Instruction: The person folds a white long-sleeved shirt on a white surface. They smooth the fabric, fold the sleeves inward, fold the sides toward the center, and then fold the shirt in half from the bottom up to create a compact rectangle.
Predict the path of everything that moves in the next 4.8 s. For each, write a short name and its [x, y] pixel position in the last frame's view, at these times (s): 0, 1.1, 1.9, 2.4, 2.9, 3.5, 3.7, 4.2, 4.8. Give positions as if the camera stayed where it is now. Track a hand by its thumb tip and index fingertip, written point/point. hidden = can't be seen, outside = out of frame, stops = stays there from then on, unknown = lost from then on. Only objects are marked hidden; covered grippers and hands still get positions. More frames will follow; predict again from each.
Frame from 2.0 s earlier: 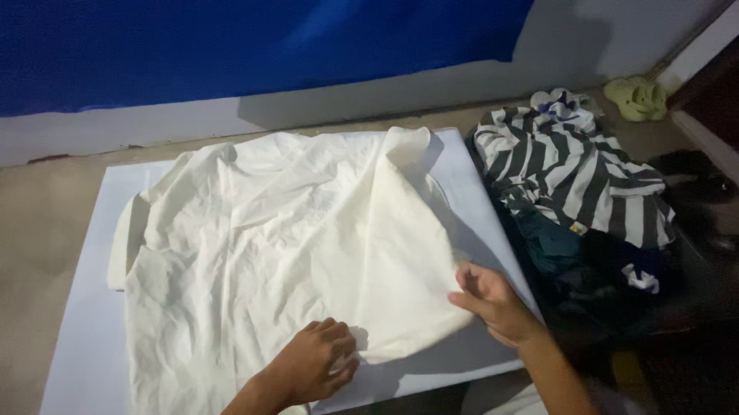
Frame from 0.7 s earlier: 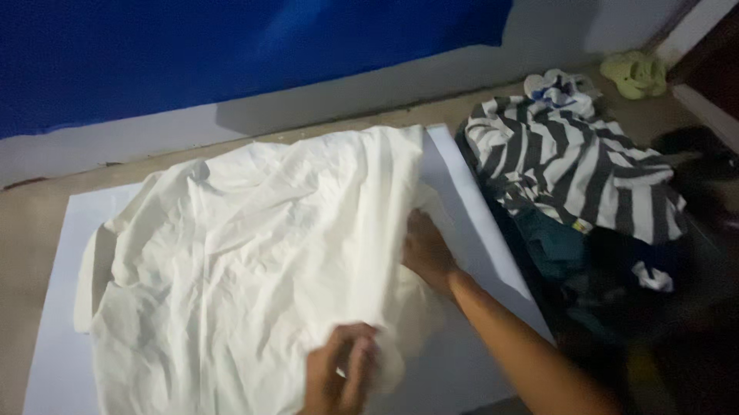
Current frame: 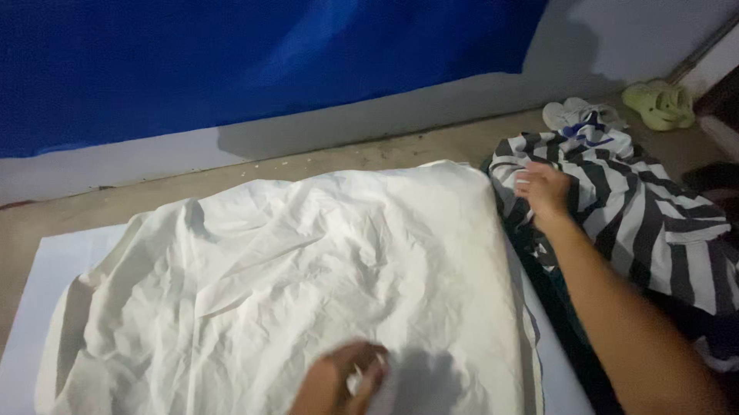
white long-sleeved shirt: [306, 317] [276, 309] [278, 326] [280, 327] [309, 304] [315, 299] [311, 304] [313, 290] [305, 297]
left hand: [369, 379]/[375, 362] [320, 277]/[290, 246] outside/[473, 404] outside outside outside/[194, 397] [200, 400]/[173, 375] [164, 406]/[118, 405] outside
right hand: [518, 173]/[517, 163] [467, 297]/[480, 276] [483, 322]/[470, 330] [464, 329]/[454, 336] [507, 376]/[517, 378] [443, 361]/[455, 333] outside/[329, 381] outside [355, 408]/[357, 401]

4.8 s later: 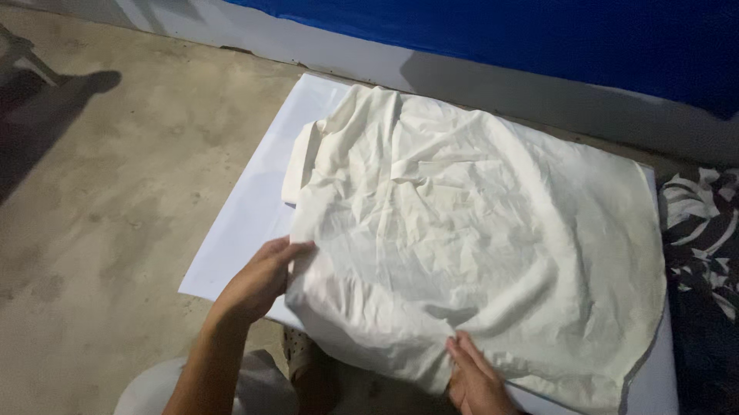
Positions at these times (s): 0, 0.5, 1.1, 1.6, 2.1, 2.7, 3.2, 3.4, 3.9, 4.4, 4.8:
left hand: [305, 245]/[315, 251] [326, 231]/[309, 190] [344, 234]/[340, 190] [358, 215]/[361, 221] [358, 278]/[345, 271] [353, 275]/[329, 272] [337, 230]/[338, 232] [333, 235]/[334, 243] [327, 223]/[333, 237] [319, 253]/[299, 258] [311, 222]/[308, 239]
right hand: [452, 347]/[449, 343] [423, 358]/[411, 348] [517, 273]/[525, 263] [529, 239]/[555, 198] [425, 242]/[429, 211] [437, 180]/[449, 161] [415, 281]/[442, 261] [422, 302]/[449, 284] [523, 383]/[524, 370] [627, 337]/[612, 338] [622, 339]/[612, 340]

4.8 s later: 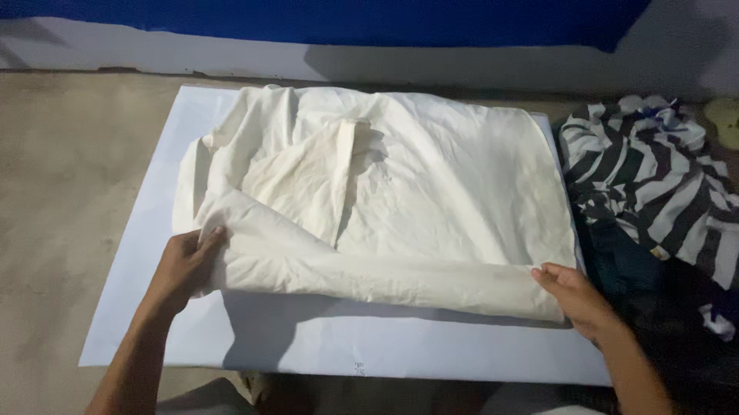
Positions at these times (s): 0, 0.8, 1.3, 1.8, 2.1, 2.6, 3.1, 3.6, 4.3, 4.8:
white long-sleeved shirt: [381, 202] [389, 204] [387, 211] [371, 199] [364, 201] [373, 216] [363, 206] [357, 204] [360, 214] [354, 211]
left hand: [222, 232]/[226, 250] [241, 262]/[224, 278] [249, 239]/[239, 252] [247, 248]/[231, 275] [250, 268]/[232, 289] [241, 292]/[220, 299] [238, 261]/[224, 270] [266, 238]/[261, 224] [279, 215]/[289, 221] [234, 226]/[253, 236]
right hand: [537, 272]/[532, 276] [532, 272]/[545, 273] [354, 162]/[344, 140] [326, 154]/[319, 147] [328, 130]/[330, 121] [343, 134]/[352, 119] [331, 100]/[332, 84] [369, 125]/[367, 116] [449, 273]/[448, 249] [456, 276]/[449, 262]

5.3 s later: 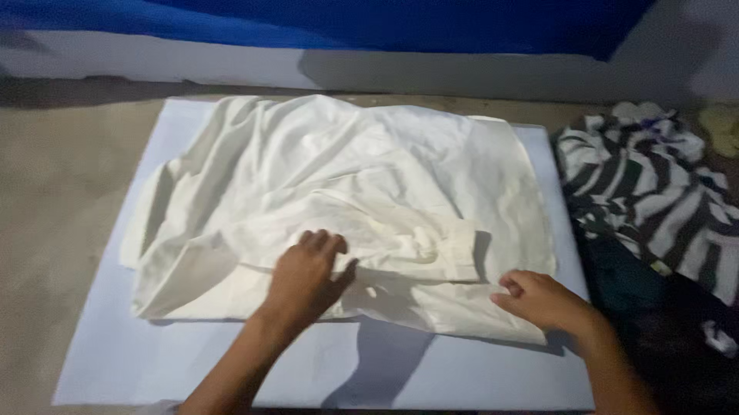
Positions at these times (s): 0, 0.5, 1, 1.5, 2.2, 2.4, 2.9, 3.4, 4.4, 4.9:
white long-sleeved shirt: [344, 217] [351, 219] [351, 215] [359, 210] [356, 211] [362, 210] [351, 213] [363, 235] [363, 240] [364, 245]
left hand: [354, 264]/[337, 254] [362, 248]/[360, 237] [366, 282]/[361, 264] [357, 293]/[360, 272] [261, 277]/[259, 254] [287, 267]/[274, 237] [313, 278]/[302, 237] [312, 316]/[300, 272] [321, 265]/[310, 267] [315, 256]/[304, 243]
right hand: [493, 301]/[505, 287] [502, 266]/[499, 270] [498, 235]/[508, 237] [446, 230]/[443, 227] [477, 228]/[498, 209] [455, 240]/[466, 217] [411, 276]/[417, 235] [415, 306]/[421, 262] [342, 222]/[346, 228] [348, 221]/[355, 213]

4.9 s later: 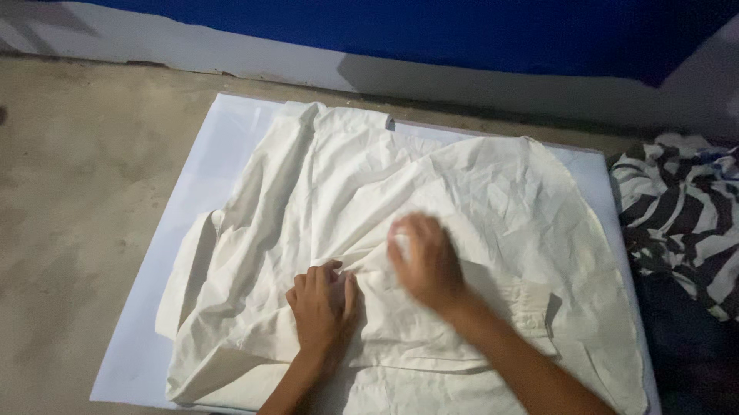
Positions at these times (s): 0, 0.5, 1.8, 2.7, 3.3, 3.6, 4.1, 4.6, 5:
white long-sleeved shirt: [404, 271] [402, 276] [400, 274] [387, 271] [396, 270] [411, 266] [393, 267] [397, 275] [406, 269]
left hand: [351, 277]/[340, 263] [383, 307]/[378, 262] [319, 195]/[299, 158] [414, 151]/[408, 150] [303, 167]/[300, 150] [330, 151]/[327, 116] [391, 187]/[411, 154] [369, 164]/[377, 126] [325, 145]/[284, 121]
right hand: [389, 243]/[396, 234] [418, 327]/[420, 281] [478, 189]/[495, 160] [584, 206]/[589, 216] [474, 206]/[480, 186] [455, 174]/[460, 139] [478, 194]/[479, 185] [558, 206]/[559, 199] [545, 201]/[549, 190]

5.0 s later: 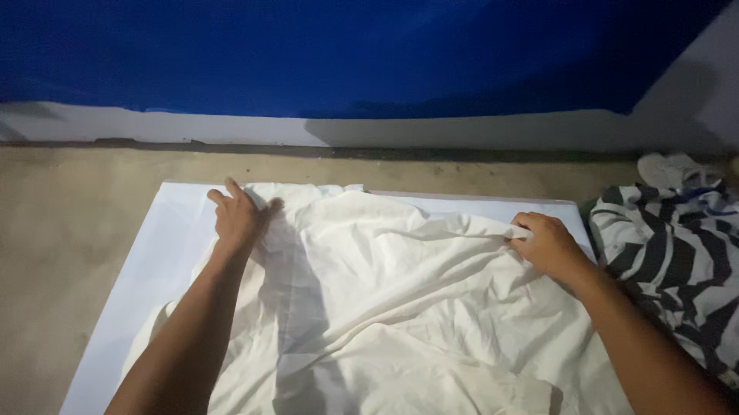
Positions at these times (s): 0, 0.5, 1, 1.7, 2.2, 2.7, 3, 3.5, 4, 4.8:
white long-sleeved shirt: [375, 329] [384, 339] [375, 361] [388, 347] [371, 312] [366, 338] [363, 331] [323, 377] [354, 361] [363, 364]
left hand: [283, 205]/[240, 186] [212, 208]/[219, 212] [206, 268]/[186, 248] [273, 308]/[266, 303] [274, 317]/[270, 264] [230, 223]/[235, 220] [199, 277]/[200, 290] [186, 323]/[204, 318] [227, 342]/[253, 325] [184, 388]/[205, 314]
right hand: [512, 241]/[515, 229] [541, 243]/[537, 239] [533, 327]/[529, 316] [346, 200]/[356, 213] [323, 107]/[313, 106] [305, 350]/[289, 351] [304, 388]/[282, 347] [254, 308]/[254, 231] [417, 410]/[397, 380] [506, 308]/[507, 304]

